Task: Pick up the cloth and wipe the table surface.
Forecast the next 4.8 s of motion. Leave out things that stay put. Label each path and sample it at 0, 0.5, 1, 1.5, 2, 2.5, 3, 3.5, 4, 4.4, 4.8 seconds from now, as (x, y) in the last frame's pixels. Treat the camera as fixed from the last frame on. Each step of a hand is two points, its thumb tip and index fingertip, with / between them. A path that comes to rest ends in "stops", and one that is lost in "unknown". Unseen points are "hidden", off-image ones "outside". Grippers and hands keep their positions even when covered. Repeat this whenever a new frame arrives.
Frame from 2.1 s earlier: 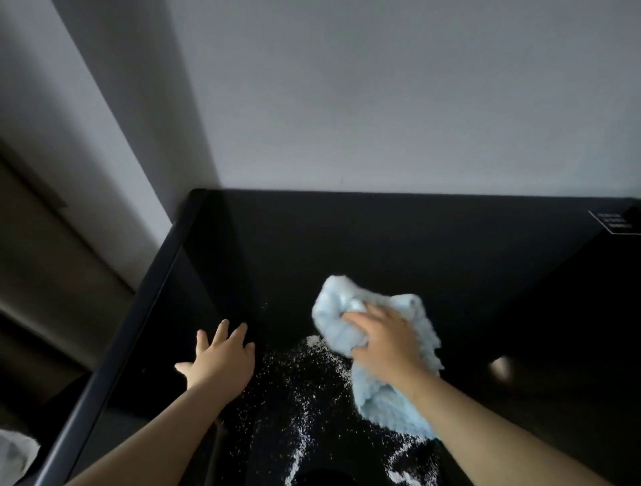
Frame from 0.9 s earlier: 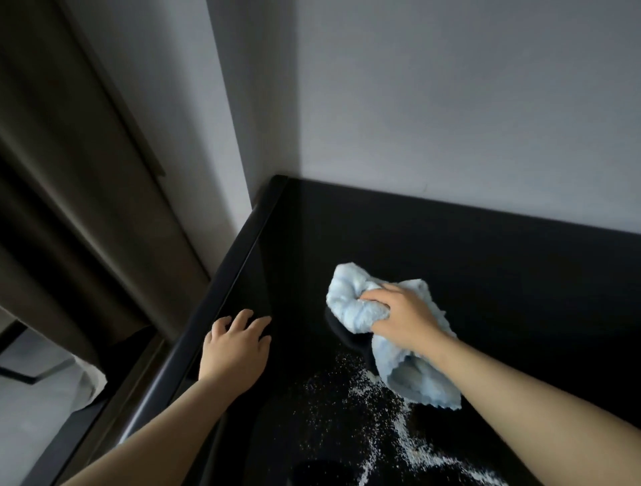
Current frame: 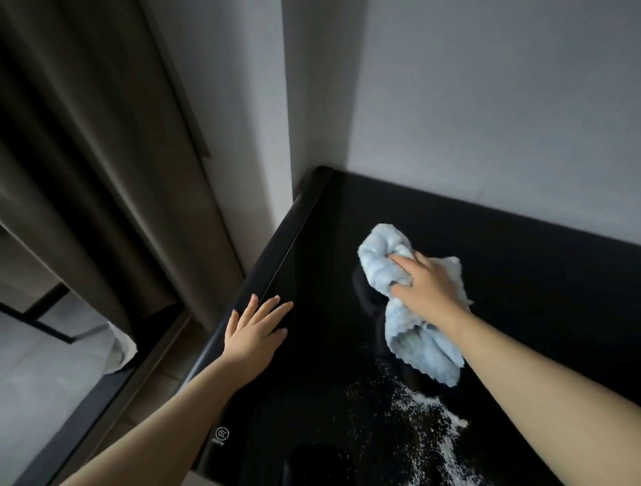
light blue cleaning cloth: (415, 303) (320, 305) (351, 401) (349, 421) outside outside (429, 478) (352, 379) (344, 318) (406, 357) (347, 291)
left hand: (281, 320)/(290, 291) (236, 330)/(235, 297) (238, 324)/(248, 307) (366, 389)/(351, 334) outside/(452, 435) outside/(384, 435) (457, 474)/(434, 409) (398, 367)/(348, 318) (383, 311)/(357, 271) (425, 363)/(446, 325) (385, 299)/(370, 261)
right hand: (390, 282)/(384, 261) (294, 288)/(285, 262) (332, 415)/(326, 429) (414, 359)/(402, 343) (550, 458)/(523, 423) outside/(569, 459) (571, 477)/(558, 443) (540, 414)/(551, 378) (532, 414)/(539, 382) (536, 413)/(539, 381) (542, 376)/(547, 350)

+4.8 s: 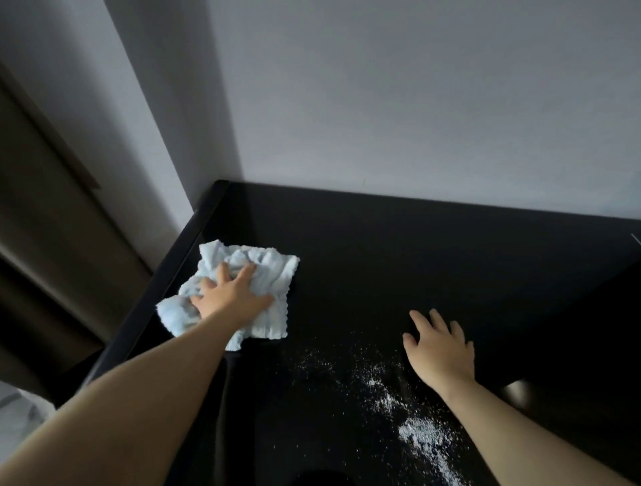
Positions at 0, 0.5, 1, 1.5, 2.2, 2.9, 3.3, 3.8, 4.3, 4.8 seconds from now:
light blue cleaning cloth: (233, 293) (249, 250) (341, 302) (283, 353) outside (13, 449) (179, 438) (190, 402) (128, 358) (158, 338)
left hand: (270, 293)/(254, 261) (269, 256)/(264, 220) (347, 315)/(363, 291) (285, 351)/(302, 304) outside (28, 426)/outside (195, 420)/(190, 398) (200, 382)/(186, 363) (169, 342)/(143, 325) (169, 330)/(161, 292)
right hand: (405, 329)/(412, 306) (404, 329)/(412, 305) (406, 330)/(414, 306) (388, 314)/(374, 302) (135, 451)/(111, 445) (170, 410)/(146, 407) (258, 384)/(237, 384) (310, 357)/(292, 351) (324, 339)/(309, 331) (332, 339)/(319, 328)

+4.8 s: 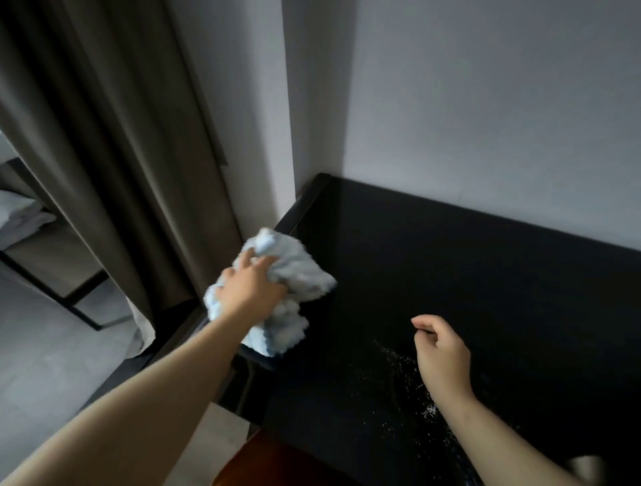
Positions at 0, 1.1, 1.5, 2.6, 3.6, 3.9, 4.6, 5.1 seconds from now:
light blue cleaning cloth: (270, 291) (407, 413) outside outside (432, 398) (419, 369) (471, 412) (544, 473)
left hand: (281, 286)/(278, 255) (432, 410)/(413, 378) outside outside/(562, 432) (464, 420)/(453, 382) (440, 391)/(430, 334) (476, 417)/(448, 363) (571, 485)/(529, 431)
right hand: (419, 330)/(408, 317) outside/(634, 458) outside outside/(624, 450) (571, 455)/(566, 411) (566, 451)/(567, 409) (569, 457)/(565, 411) (583, 456)/(571, 422)

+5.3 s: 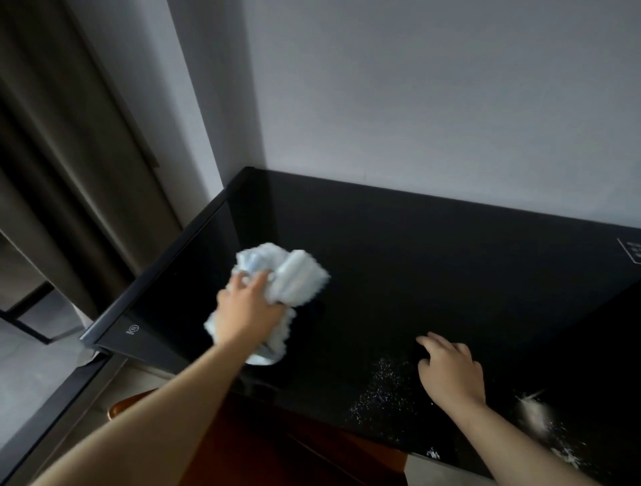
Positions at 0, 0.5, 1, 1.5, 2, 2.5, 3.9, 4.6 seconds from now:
light blue cleaning cloth: (265, 299) (365, 349) (255, 274) (395, 284) (356, 245) (435, 316) (422, 387) (363, 372)
left hand: (282, 303)/(269, 274) (371, 346)/(360, 312) (276, 266)/(247, 265) (399, 277)/(400, 260) (379, 246)/(368, 233) (434, 328)/(458, 307) (441, 401)/(431, 368) (385, 379)/(371, 361)
right hand: (422, 351)/(415, 326) (422, 355)/(418, 328) (432, 318)/(426, 302) (455, 317)/(447, 304) (505, 324)/(506, 304) (511, 351)/(514, 321) (493, 387)/(487, 360) (587, 423)/(580, 389)

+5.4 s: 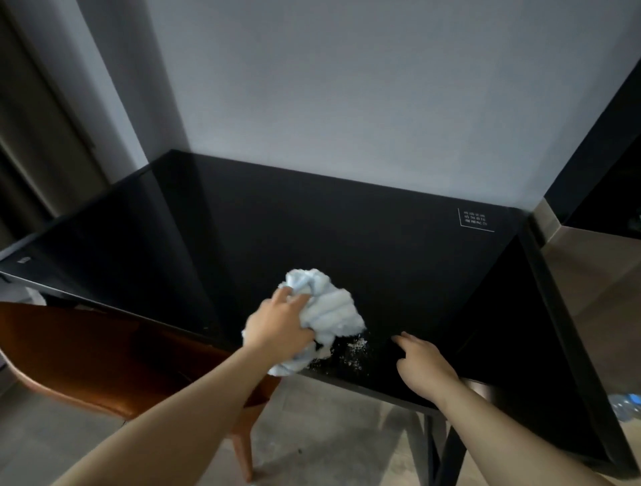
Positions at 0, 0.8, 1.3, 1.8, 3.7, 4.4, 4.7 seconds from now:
light blue cleaning cloth: (309, 319) (211, 305) (213, 272) (188, 235) (246, 316) (328, 320) (309, 236)
left hand: (311, 325)/(313, 295) (227, 309)/(221, 300) (221, 274)/(210, 261) (209, 235)/(196, 223) (256, 319)/(242, 304) (333, 316)/(322, 297) (315, 240)/(314, 228)
right hand: (404, 355)/(390, 329) (396, 355)/(392, 328) (373, 301)/(368, 296) (348, 264)/(348, 257) (415, 356)/(415, 338) (431, 355)/(435, 335) (429, 304)/(434, 290)

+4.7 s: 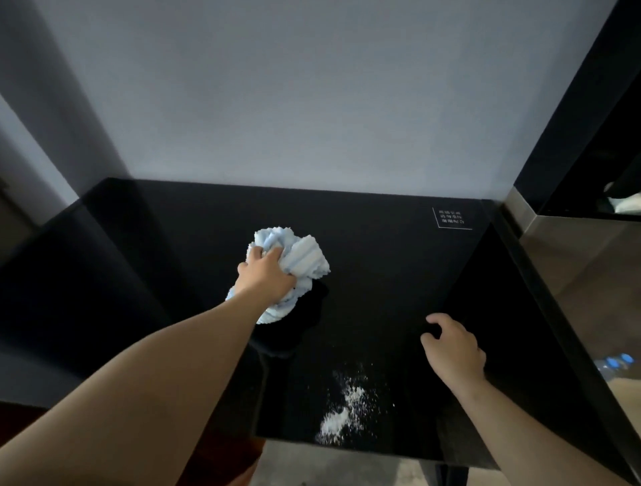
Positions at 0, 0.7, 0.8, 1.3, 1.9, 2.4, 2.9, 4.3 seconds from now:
light blue cleaning cloth: (280, 271) (329, 278) (333, 302) (358, 446) (318, 451) outside outside (369, 405)
left hand: (288, 276)/(285, 260) (331, 300)/(342, 290) (329, 328)/(349, 308) (365, 474)/(377, 449) (314, 482)/(327, 460) outside/(382, 468) outside (315, 330)/(316, 327)
right hand: (425, 332)/(426, 313) (420, 342)/(419, 322) (427, 366)/(424, 342) outside/(466, 451) (382, 464)/(377, 445) outside/(367, 485) outside (379, 424)/(373, 432)

